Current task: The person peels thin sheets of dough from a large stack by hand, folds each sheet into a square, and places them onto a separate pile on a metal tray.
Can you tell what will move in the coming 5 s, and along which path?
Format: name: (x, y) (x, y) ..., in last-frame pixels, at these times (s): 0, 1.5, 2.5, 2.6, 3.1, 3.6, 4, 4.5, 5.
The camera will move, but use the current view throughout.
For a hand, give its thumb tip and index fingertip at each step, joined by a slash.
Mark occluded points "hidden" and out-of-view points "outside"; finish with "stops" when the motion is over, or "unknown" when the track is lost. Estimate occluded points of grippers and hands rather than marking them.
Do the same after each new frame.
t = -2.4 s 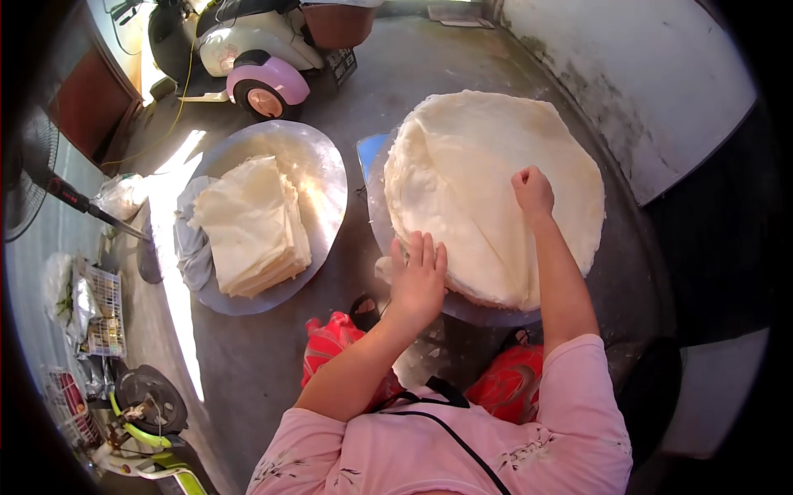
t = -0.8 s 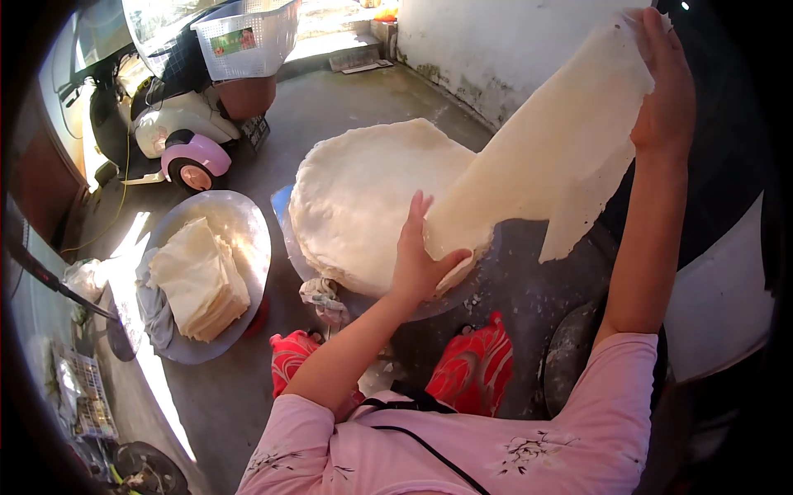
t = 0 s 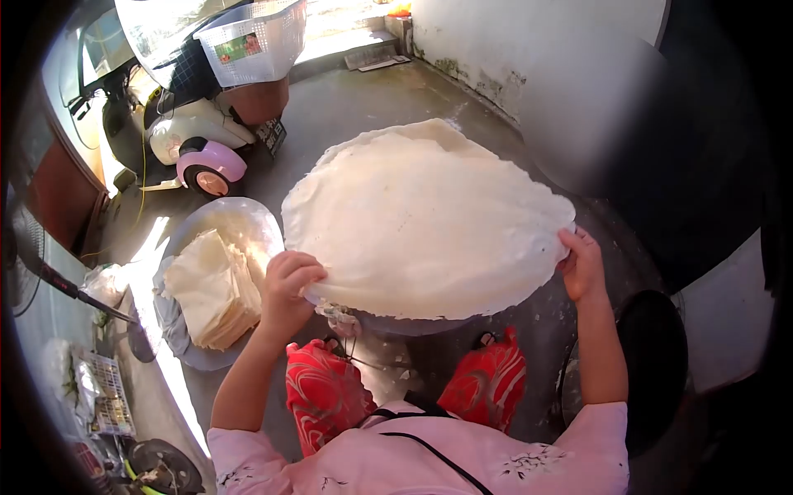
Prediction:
thin dough sheet: (424, 229) (396, 214) (389, 234) (384, 239) (371, 242) (362, 249) (369, 248) (372, 243) (393, 227)
left hand: (320, 285)/(320, 276) (305, 307)/(307, 303) (457, 273)/(439, 251) (458, 282)/(449, 255) (394, 307)/(388, 281) (308, 292)/(316, 299) (308, 294)/(307, 305) (336, 270)/(331, 268) (420, 272)/(414, 259)
right hand: (563, 231)/(556, 225) (504, 211)/(509, 218) (444, 207)/(451, 187) (410, 237)/(410, 214) (393, 231)/(392, 212) (392, 236)/(392, 202) (391, 264)/(390, 244) (407, 243)/(406, 238) (428, 242)/(438, 221)

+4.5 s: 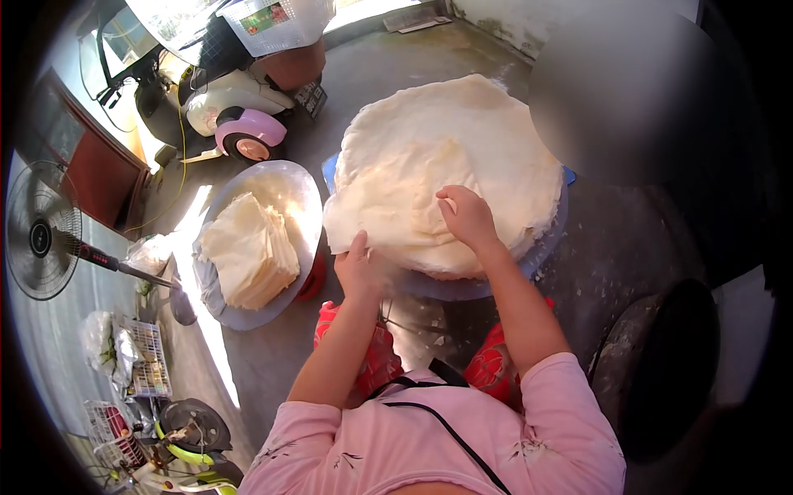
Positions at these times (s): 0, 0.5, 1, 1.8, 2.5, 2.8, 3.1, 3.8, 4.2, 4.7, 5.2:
thin dough sheet: (403, 200) (427, 185) (428, 185) (321, 245) (231, 248) (224, 251) (246, 248) stops
left hand: (365, 229)/(361, 227) (456, 233)/(450, 219) (449, 233)/(435, 208) (288, 255)/(323, 248) (223, 265)/(215, 254) (234, 240)/(223, 219) (246, 236)/(240, 220) (255, 217)/(251, 202) (287, 200)/(291, 188) (355, 225)/(359, 215) (363, 229)/(368, 219)
right hand: (441, 202)/(441, 197) (466, 203)/(477, 180) (466, 197)/(479, 184) (317, 226)/(322, 185) (257, 253)/(265, 236) (242, 275)/(230, 264) (255, 295)/(239, 280) (346, 289)/(332, 277) (404, 227)/(397, 217) (449, 234)/(448, 227) (464, 247)/(463, 236)

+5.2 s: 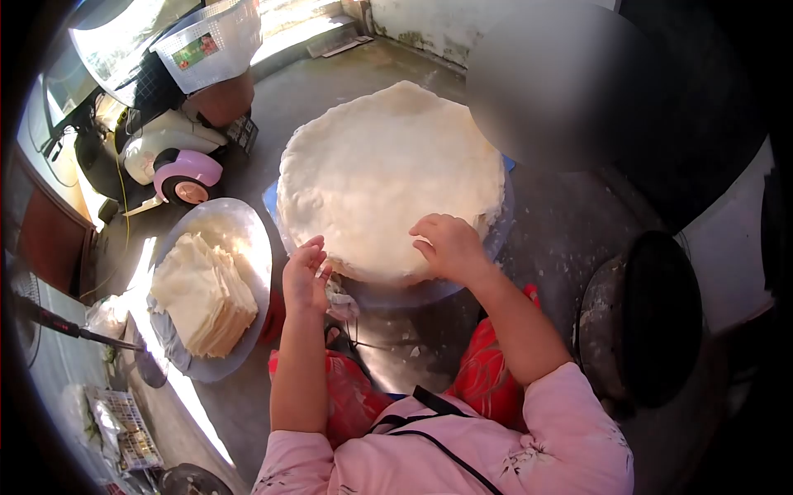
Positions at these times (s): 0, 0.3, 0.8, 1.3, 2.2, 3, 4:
left hand: (314, 248)/(317, 237) (347, 259)/(352, 250) (364, 277)/(368, 270) (357, 273)/(362, 268) (354, 275)/(362, 269) unknown
right hand: (421, 245)/(417, 234) (411, 254)/(408, 249) (390, 272)/(392, 267) (386, 269)/(390, 266) (386, 260)/(387, 259) (381, 262)/(383, 259) (421, 189)/(427, 194)

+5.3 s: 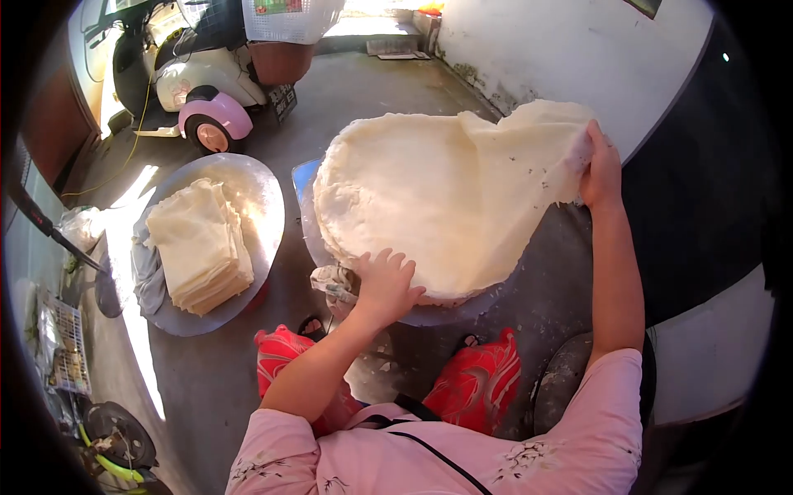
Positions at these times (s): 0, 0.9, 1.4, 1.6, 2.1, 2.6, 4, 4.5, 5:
thin dough sheet: (502, 186) (521, 134) (457, 220) (446, 245) (392, 216) (386, 193) (447, 224) (458, 217) (457, 216)
left hand: (419, 292)/(410, 265) (447, 85)/(443, 77) (344, 292)/(363, 281) (341, 341)/(360, 331) (340, 325)/(344, 316) (342, 262)/(313, 222) (392, 203)/(390, 169) (413, 173)/(413, 160) (485, 269)/(477, 238)
right hand: (590, 121)/(575, 123) (666, 47)/(649, 38) (544, 281)/(536, 285) (543, 290)/(534, 293) (400, 166)/(389, 157) (351, 230)/(349, 219) (547, 245)/(533, 246) (549, 246)/(535, 244) (547, 229)/(541, 228)

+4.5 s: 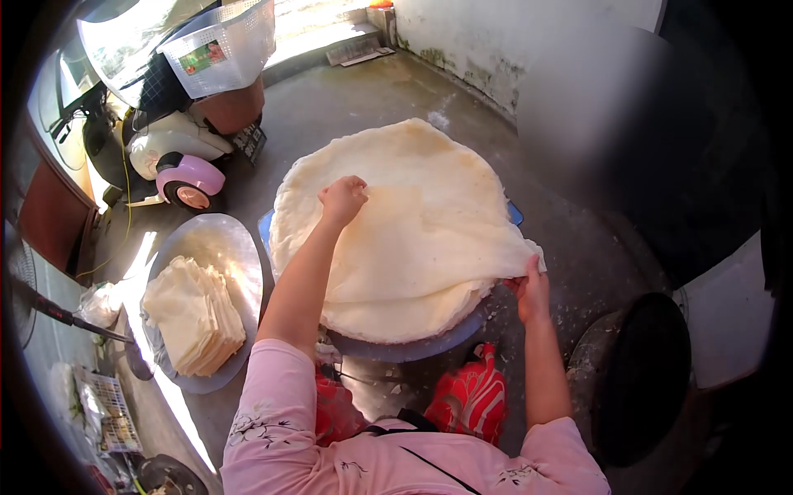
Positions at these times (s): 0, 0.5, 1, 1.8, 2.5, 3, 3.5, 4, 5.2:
thin dough sheet: (421, 241) (414, 245) (381, 255) (365, 256) (377, 251) (403, 246) (398, 239) (405, 245) (399, 254)
left hand: (365, 203)/(364, 187) (456, 298)/(444, 262) (426, 338)/(431, 317) (288, 294)/(288, 298) (300, 259)/(302, 263) (400, 285)/(415, 280) (342, 233)/(359, 225) (367, 207)/(369, 183) (372, 270)/(375, 256)
right hand: (533, 254)/(518, 252) (525, 237)/(518, 235) (391, 286)/(390, 270) (366, 311)/(362, 284) (380, 295)/(385, 269) (430, 269)/(430, 244) (431, 270)/(429, 254) (439, 263)/(437, 247) (439, 258)/(441, 251)

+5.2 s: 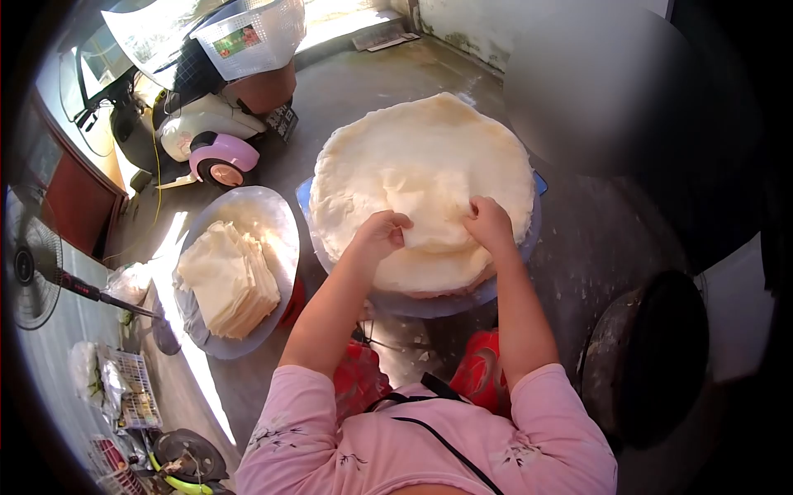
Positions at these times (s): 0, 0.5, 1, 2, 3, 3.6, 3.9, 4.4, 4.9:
thin dough sheet: (434, 210) (272, 243) (214, 275) stops
thin dough sheet: (424, 148) (424, 148) (424, 148) (424, 148) (424, 148) (412, 198) (417, 194) (435, 189) (428, 181)
left hand: (409, 223)/(411, 211) (232, 253)/(235, 228) (203, 313)/(201, 300) (210, 271)/(197, 254) (369, 294)/(375, 273) (366, 295)/(371, 277) (378, 294)/(368, 265) (386, 307)/(372, 271) (392, 298)/(374, 268)
right hand: (471, 214)/(473, 208) (288, 237)/(285, 209) (238, 284)/(243, 270) (280, 296)/(272, 290) (387, 267)/(389, 266) (384, 265)/(388, 265) (388, 244)/(398, 239) (442, 184)/(451, 185) (344, 196)/(349, 177)

